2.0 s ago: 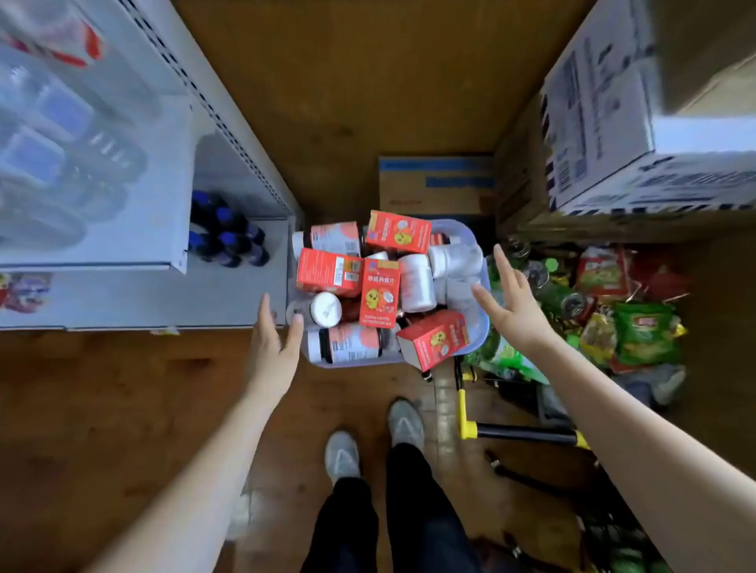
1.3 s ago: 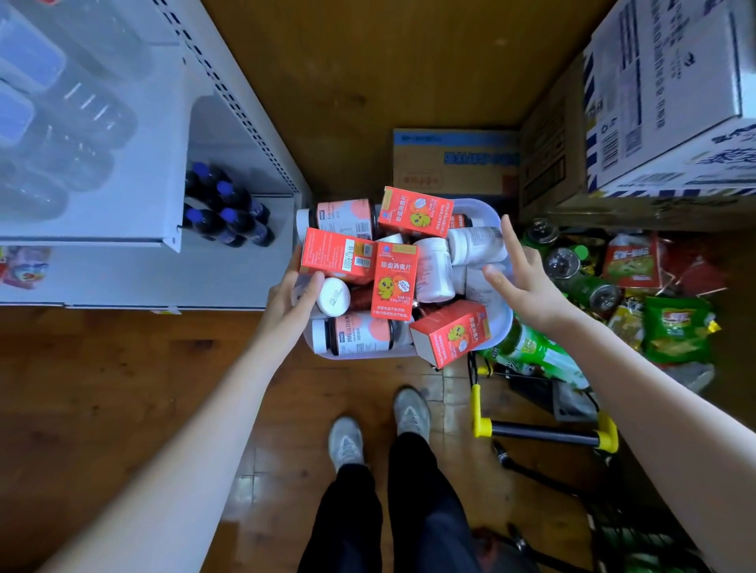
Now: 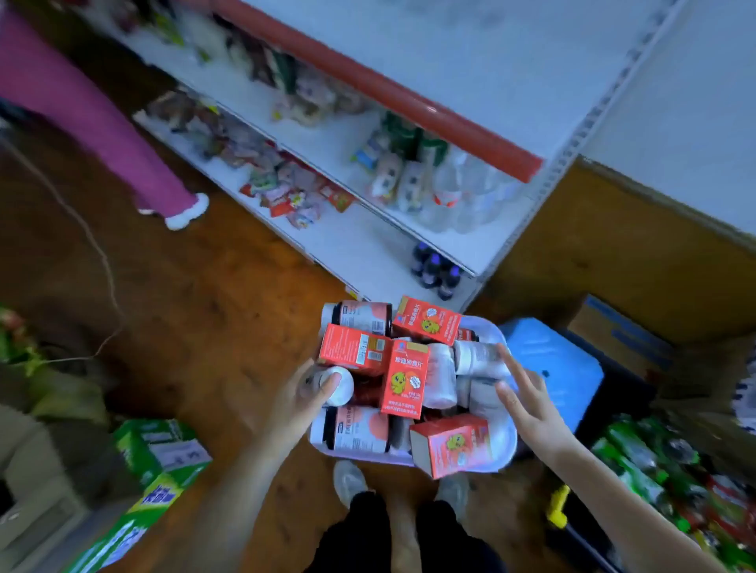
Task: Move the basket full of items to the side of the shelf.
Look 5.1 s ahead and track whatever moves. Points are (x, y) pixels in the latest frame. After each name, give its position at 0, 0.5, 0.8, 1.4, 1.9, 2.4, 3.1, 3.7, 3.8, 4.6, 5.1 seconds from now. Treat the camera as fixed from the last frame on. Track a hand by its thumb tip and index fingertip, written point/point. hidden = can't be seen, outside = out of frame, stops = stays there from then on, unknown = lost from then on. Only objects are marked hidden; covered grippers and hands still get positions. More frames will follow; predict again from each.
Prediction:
clear plastic basket: (413, 392) (178, 369) (68, 322) outside outside outside outside outside outside outside outside
left hand: (345, 375)/(347, 358) (72, 391)/(43, 364) outside outside outside outside outside outside outside outside outside
right hand: (495, 382)/(497, 344) (232, 303)/(224, 281) (71, 244)/(86, 241) unknown

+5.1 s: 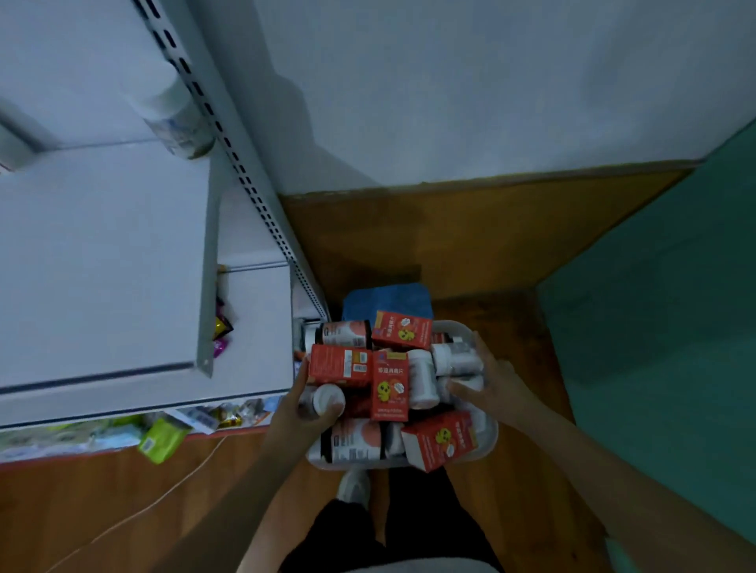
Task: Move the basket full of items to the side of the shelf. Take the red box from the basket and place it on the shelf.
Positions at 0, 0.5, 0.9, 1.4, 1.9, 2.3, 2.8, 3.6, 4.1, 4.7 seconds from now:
clear plastic basket: (399, 395) (393, 326) (396, 328) (398, 325) (401, 327) (401, 327) (401, 327) (401, 327) hidden hidden
red medicine box: (340, 365) (340, 365) (340, 365) (340, 365) (340, 365) (358, 308) (327, 309) outside hidden hidden
red medicine box: (390, 385) (390, 385) (390, 385) (390, 385) (390, 385) (390, 310) (379, 299) outside hidden hidden
left hand: (342, 402)/(308, 359) (357, 327)/(328, 305) (364, 330)/(333, 311) (362, 327)/(321, 302) (357, 322)/(341, 292) (355, 320)/(345, 301) (333, 318)/(310, 305) outside unknown
right hand: (446, 380)/(470, 325) (428, 306)/(439, 274) (433, 319)/(447, 282) (436, 315)/(459, 282) (396, 332)/(407, 294) (382, 320)/(398, 303) (373, 295)/(383, 275) outside unknown

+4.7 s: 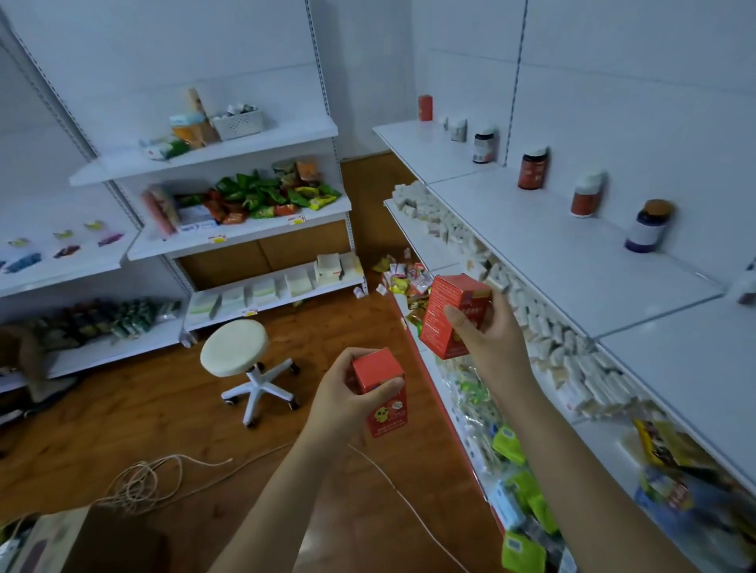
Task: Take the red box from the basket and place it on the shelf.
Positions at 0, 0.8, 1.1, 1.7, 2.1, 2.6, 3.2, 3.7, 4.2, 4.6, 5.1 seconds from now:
red medicine box: (380, 391) (344, 195) (354, 169) (382, 119) (394, 111) (402, 101) (411, 110) (410, 110) (410, 110) hidden hidden
red medicine box: (454, 315) (392, 159) (396, 140) (412, 105) (422, 103) (425, 103) (427, 115) (427, 111) (427, 111) hidden hidden
left hand: (402, 376)/(379, 352) (352, 184)/(345, 176) (361, 161)/(356, 155) (389, 114)/(385, 109) (399, 106)/(399, 103) (405, 100)/(412, 95) (409, 115)/(414, 108) (404, 98)/(407, 91) (410, 113)/(422, 109) (392, 157)/(411, 158) (400, 237)/(420, 250)
right hand: (447, 304)/(466, 284) (384, 152)/(402, 145) (388, 133)/(405, 127) (407, 100)/(419, 96) (418, 100)/(428, 94) (421, 104)/(433, 97) (417, 122)/(429, 116) (421, 114)/(435, 108) (431, 83)/(447, 80) (415, 123)/(434, 126) (399, 220)/(407, 247)

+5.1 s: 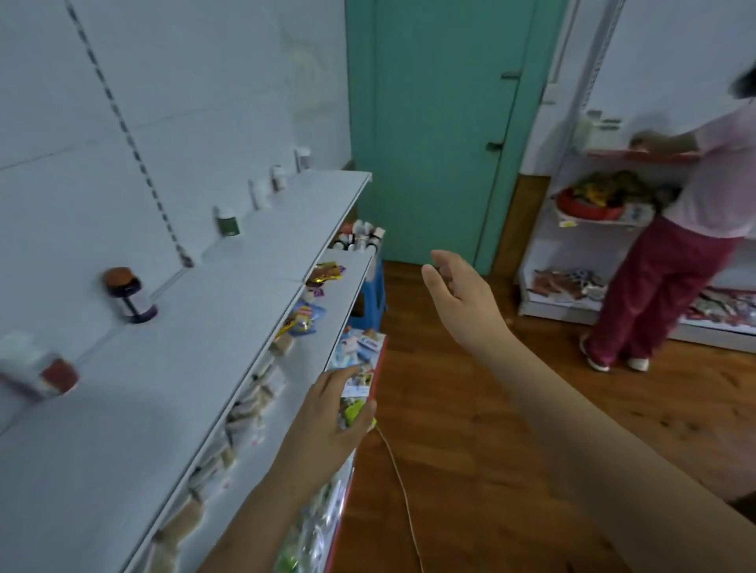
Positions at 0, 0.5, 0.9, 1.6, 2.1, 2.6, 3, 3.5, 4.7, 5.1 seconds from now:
red medicine box: hidden (345, 228) (345, 228) (345, 228) (345, 228) (345, 228) (344, 229) (342, 226) (424, 171) (414, 167)
red medicine box: hidden (377, 235) (377, 235) (377, 235) (377, 235) (377, 235) (379, 234) (379, 231) (447, 209) (448, 223)
left hand: (374, 399)/(365, 364) (430, 252)/(422, 239) (458, 203)/(442, 206) (413, 189)/(403, 193) (389, 195)/(384, 199) (381, 217)/(372, 222) (387, 229)/(373, 231) (385, 228)/(372, 228) (456, 197)/(455, 202) (444, 209)/(453, 216)
right hand: (424, 265)/(432, 251) (474, 184)/(482, 179) (488, 156)/(489, 155) (422, 135)/(421, 131) (375, 153)/(370, 149) (352, 204)/(343, 204) (350, 227)/(339, 227) (349, 225)/(339, 224) (429, 170)/(417, 169) (423, 160)/(403, 169)

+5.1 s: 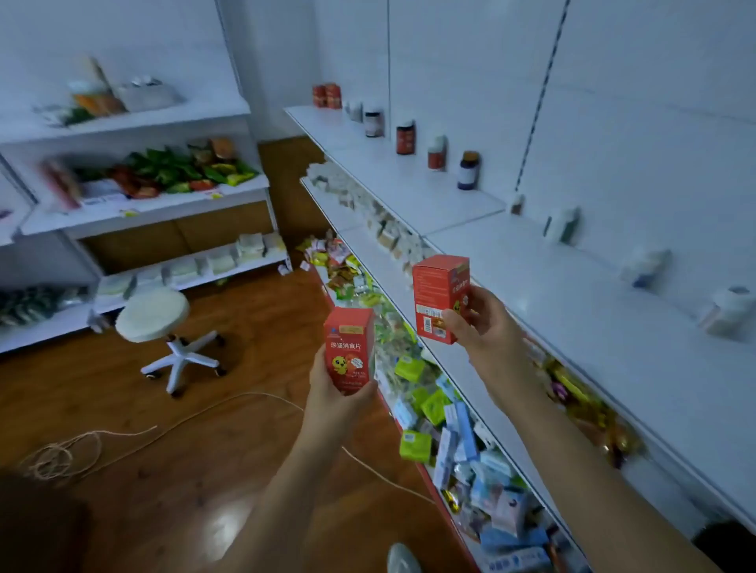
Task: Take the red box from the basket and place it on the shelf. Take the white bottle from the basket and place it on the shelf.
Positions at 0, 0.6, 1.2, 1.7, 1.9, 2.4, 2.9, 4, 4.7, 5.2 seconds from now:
red medicine box: (442, 298) (384, 173) (326, 118) (315, 109) (317, 103) (316, 96) (313, 89) (320, 96) (292, 73) hidden
red medicine box: (348, 348) (327, 215) (282, 142) (278, 126) (282, 113) (284, 98) (293, 86) (300, 86) (282, 73) hidden
left hand: (378, 382)/(340, 341) (346, 218)/(322, 215) (293, 147)/(280, 145) (287, 130)/(276, 129) (290, 117)/(280, 115) (291, 101)/(283, 102) (299, 94)/(296, 90) (307, 97)/(310, 95) (295, 100)/(300, 92) (263, 141)/(279, 133)
right hand: (439, 308)/(453, 288) (380, 174)/(394, 169) (321, 120)/(334, 114) (311, 111)/(321, 107) (312, 104)/(322, 100) (312, 96)/(320, 95) (312, 92)/(318, 88) (316, 102)/(325, 108) (303, 72)/(316, 69) (269, 101)/(282, 102)

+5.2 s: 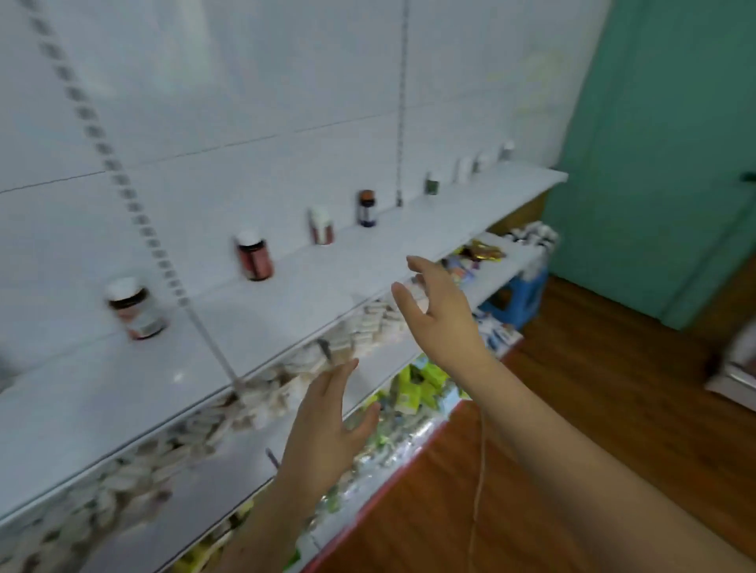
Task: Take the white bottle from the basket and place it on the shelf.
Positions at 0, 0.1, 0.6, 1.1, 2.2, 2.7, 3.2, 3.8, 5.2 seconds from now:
white pill bottle: hidden hidden hidden hidden (528, 245) (528, 245) (528, 245) (529, 239) (635, 221)
white pill bottle: hidden hidden hidden hidden (533, 231) (533, 231) (533, 231) (533, 228) (606, 188)
left hand: (378, 398)/(358, 354) (433, 391)/(416, 348) (565, 287)/(548, 268) (601, 248)/(588, 233) (597, 203)/(584, 202) (556, 221)/(543, 222) (549, 238)/(533, 241) (536, 234)/(524, 234) (648, 211)/(635, 220)
right hand: (395, 282)/(408, 255) (467, 275)/(478, 252) (603, 210)/(618, 200) (655, 180)/(673, 173) (627, 158)/(629, 156) (585, 178)/(583, 179) (541, 219)/(542, 223) (535, 227)/(538, 231) (624, 190)/(606, 192)

